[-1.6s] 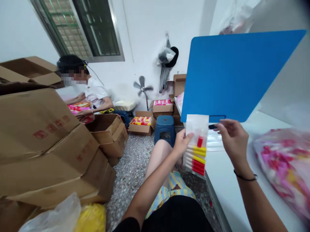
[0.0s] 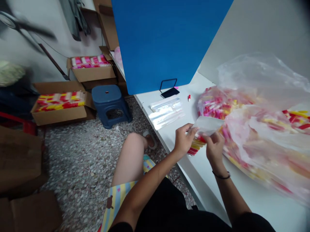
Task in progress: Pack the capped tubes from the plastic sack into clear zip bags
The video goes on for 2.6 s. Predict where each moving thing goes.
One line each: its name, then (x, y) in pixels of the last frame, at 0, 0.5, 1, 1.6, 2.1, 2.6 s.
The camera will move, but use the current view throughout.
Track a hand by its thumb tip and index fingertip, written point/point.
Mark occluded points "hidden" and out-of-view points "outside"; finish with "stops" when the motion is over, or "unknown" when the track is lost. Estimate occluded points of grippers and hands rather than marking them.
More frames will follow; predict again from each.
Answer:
clear zip bag of red and yellow capped tubes: (201, 134) (199, 134) (160, 116) hidden hidden hidden
left hand: (199, 127)/(199, 130) (193, 129)/(193, 132) (146, 117)/(147, 120) unknown
right hand: (203, 133)/(204, 132) (210, 133)/(209, 142) (145, 113)/(148, 110) unknown

